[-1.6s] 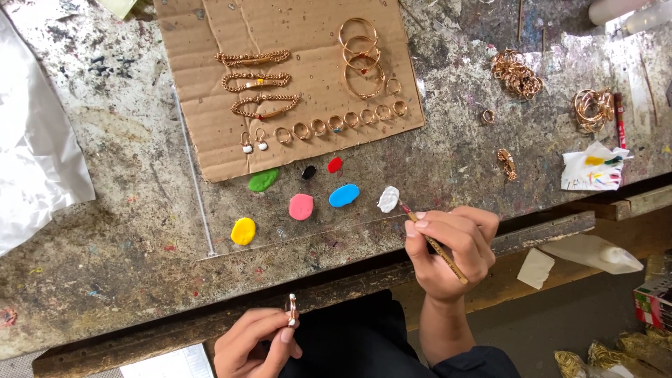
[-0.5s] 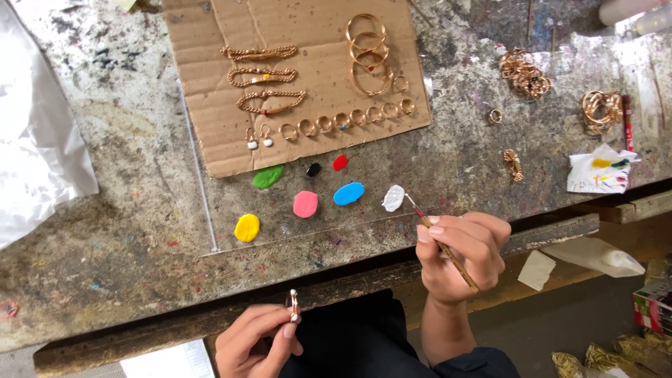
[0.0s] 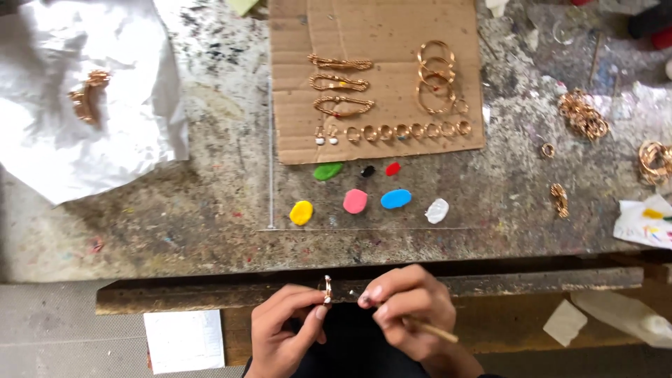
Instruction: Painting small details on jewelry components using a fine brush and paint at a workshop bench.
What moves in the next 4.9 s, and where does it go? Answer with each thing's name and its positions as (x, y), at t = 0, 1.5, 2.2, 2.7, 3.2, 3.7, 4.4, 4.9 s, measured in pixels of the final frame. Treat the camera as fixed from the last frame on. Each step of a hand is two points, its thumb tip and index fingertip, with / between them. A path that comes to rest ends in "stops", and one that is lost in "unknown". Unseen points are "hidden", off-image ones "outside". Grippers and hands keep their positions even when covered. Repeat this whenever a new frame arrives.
fine wooden-handled paint brush: (412, 320) (381, 315) (380, 317) (379, 317) (377, 318) (374, 319) (378, 317) (379, 316)
right hand: (381, 317)/(382, 317) (345, 302)/(352, 304) (345, 304)/(352, 305) (343, 303)/(350, 305) (342, 306)/(348, 306) (339, 307)/(346, 306) (343, 305)/(350, 302) (344, 303)/(353, 302)

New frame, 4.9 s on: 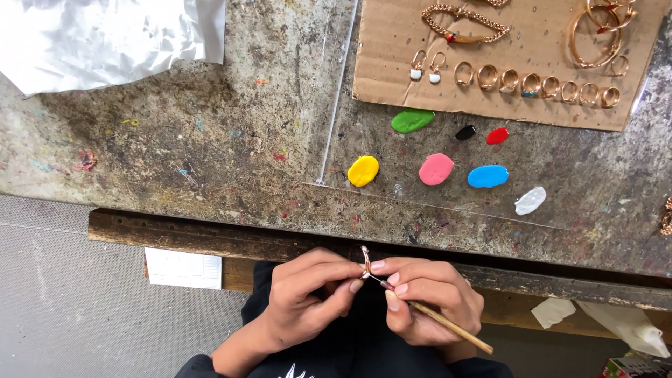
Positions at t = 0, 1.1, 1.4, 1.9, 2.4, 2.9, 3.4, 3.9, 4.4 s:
fine wooden-handled paint brush: (434, 315) (431, 316) (490, 335) (579, 280) (579, 279) (500, 331) (439, 318) stops
right hand: (391, 289)/(401, 290) (390, 293)/(400, 292) (456, 305)/(464, 301) (550, 234)/(561, 250) (550, 232)/(555, 249) (462, 330)/(451, 317) (391, 293)/(403, 299) stops

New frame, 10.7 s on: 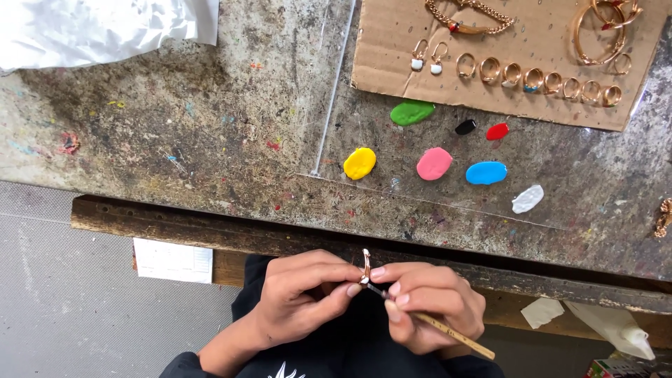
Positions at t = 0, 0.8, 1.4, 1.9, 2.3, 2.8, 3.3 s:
fine wooden-handled paint brush: (434, 321) (431, 322) outside (511, 362) (503, 336) (501, 311) (498, 311)
gold bangle with white details: (366, 266) (366, 333) outside (486, 221) outside hidden hidden
left hand: (358, 286)/(361, 275) (352, 343)/(360, 346) (388, 375)/(389, 357) (510, 206)/(504, 233) outside outside outside
right hand: (391, 300)/(401, 299) (381, 312)/(404, 293) outside (474, 329)/(492, 330) (479, 315)/(482, 308) (487, 312)/(474, 304) (491, 302)/(475, 305)

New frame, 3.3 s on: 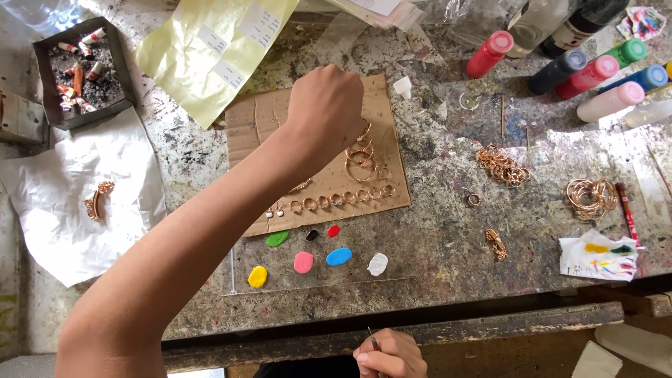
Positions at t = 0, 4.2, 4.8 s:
fine wooden-handled paint brush: (378, 352) (441, 326) (347, 358)
gold bangle with white beads: hidden (392, 308) (310, 364)
left hand: (324, 109)/(340, 120) (300, 366)/outside (285, 377)/(294, 353)
right hand: (369, 346)/(360, 352) (418, 307)/(412, 316) (321, 354)/(318, 360)

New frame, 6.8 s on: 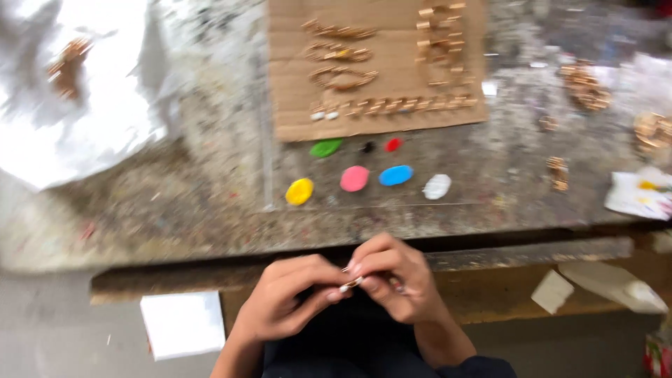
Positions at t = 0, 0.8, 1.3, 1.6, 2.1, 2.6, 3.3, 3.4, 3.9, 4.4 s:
fine wooden-handled paint brush: (395, 283) (629, 200) outside (548, 239) (384, 291) (387, 288) (379, 286) (378, 287) (394, 281) (439, 275)
gold bangle with white beads: (352, 280) (584, 157) stops
gold bangle with white beads: hidden hidden hidden (497, 211) (348, 279) (353, 275) (352, 284) (352, 284) (347, 279) (327, 274)
left hand: (340, 294)/(351, 279) (324, 285)/(331, 271) (339, 278)/(348, 268) (350, 281)/(359, 266) (342, 283)/(348, 274) (342, 286)/(351, 280) (336, 297)/(345, 289) (336, 296)/(345, 289) (336, 295)/(345, 288) (314, 287)/(323, 282)
right hand: (364, 280)/(356, 272) (617, 174)/(624, 169) outside (532, 219)/(526, 226) (368, 274)/(361, 274) (367, 270)/(363, 270) (365, 267)/(355, 266) (363, 272)/(355, 265) (384, 292)/(401, 268) (429, 296)/(432, 259)

